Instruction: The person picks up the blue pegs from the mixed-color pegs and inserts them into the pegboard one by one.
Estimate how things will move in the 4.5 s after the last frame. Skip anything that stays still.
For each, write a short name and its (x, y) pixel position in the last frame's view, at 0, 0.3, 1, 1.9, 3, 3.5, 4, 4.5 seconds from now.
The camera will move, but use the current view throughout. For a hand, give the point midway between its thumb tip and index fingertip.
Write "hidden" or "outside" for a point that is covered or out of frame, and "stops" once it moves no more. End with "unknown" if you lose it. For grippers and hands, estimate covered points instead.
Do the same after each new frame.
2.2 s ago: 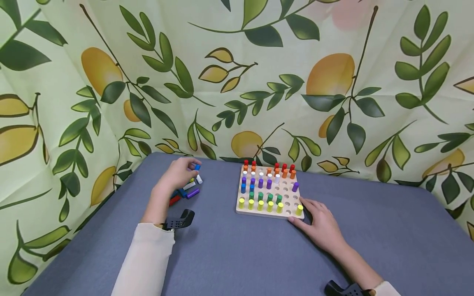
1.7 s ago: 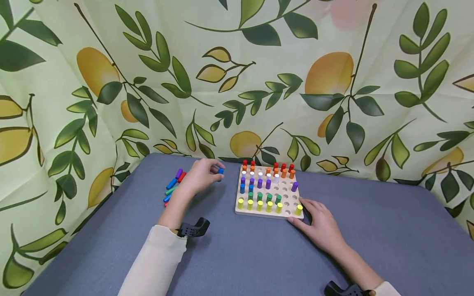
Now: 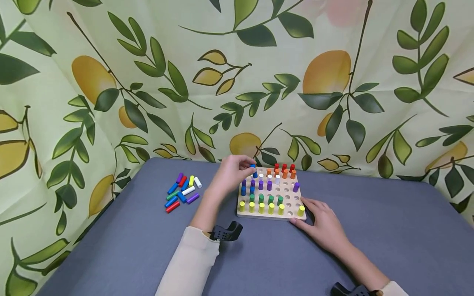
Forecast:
blue peg: (254, 171) (256, 175) (261, 185) (262, 188) stops
left hand: (258, 169) (260, 173) (267, 183) (267, 190) (266, 192) (263, 192) (244, 175) (212, 169)

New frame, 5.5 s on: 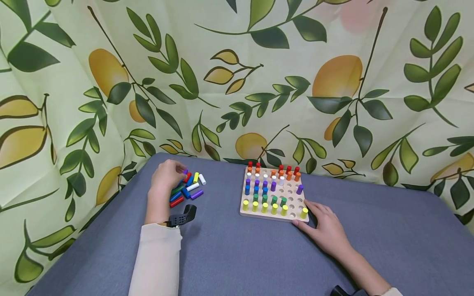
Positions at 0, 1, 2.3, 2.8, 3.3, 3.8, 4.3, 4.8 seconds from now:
blue peg: hidden (180, 180) (206, 165) (223, 164) (240, 165) (251, 169) (259, 173) (267, 176)
left hand: (184, 173) (179, 181) (209, 166) (227, 164) (245, 166) (256, 168) (264, 175) (273, 177)

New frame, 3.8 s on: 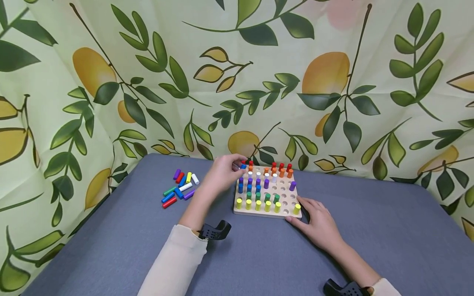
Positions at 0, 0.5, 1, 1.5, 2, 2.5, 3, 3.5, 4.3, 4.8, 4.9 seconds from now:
blue peg: (243, 167) (251, 171) (260, 174) (266, 183) (266, 185) (267, 187) stops
left hand: (248, 166) (257, 173) (266, 175) (272, 181) (273, 186) (273, 189) (272, 190) (272, 191) (264, 186) (238, 170) (232, 167)

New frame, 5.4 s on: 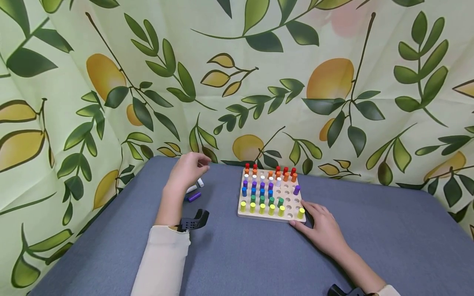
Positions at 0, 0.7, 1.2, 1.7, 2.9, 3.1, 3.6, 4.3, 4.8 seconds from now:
blue peg: (188, 184) (188, 184) (188, 184) (189, 183) (197, 180) (198, 180) (199, 175) (216, 168) (235, 170)
yellow peg: (194, 179) (194, 179) (194, 179) (194, 179) (203, 180) stops
white peg: (201, 183) (201, 183) (201, 183) (201, 183) (209, 178) stops
left hand: (211, 166) (192, 174) (190, 179) (189, 182) (195, 182) (196, 181) (200, 174) (220, 169) (240, 172)

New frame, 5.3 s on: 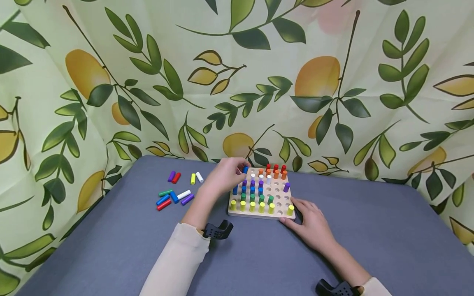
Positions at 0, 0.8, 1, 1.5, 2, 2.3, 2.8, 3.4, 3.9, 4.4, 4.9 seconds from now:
blue peg: (245, 169) (274, 183) (271, 183) (271, 187) (270, 190) stops
left hand: (251, 172) (279, 181) (277, 183) (276, 187) (275, 190) (275, 191) (276, 193) (265, 188) (235, 185) (195, 188) (181, 194)

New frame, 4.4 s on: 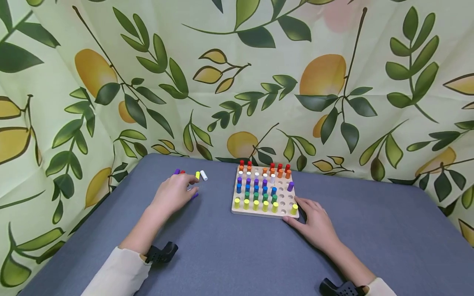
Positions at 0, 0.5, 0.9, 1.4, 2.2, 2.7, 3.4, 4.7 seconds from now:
blue peg: (179, 194) (179, 194) (178, 193) (178, 194) (179, 191) (177, 187) (176, 189) (223, 170)
left hand: (199, 186) (185, 192) (183, 195) (182, 197) (181, 193) (179, 186) (177, 186) (228, 170)

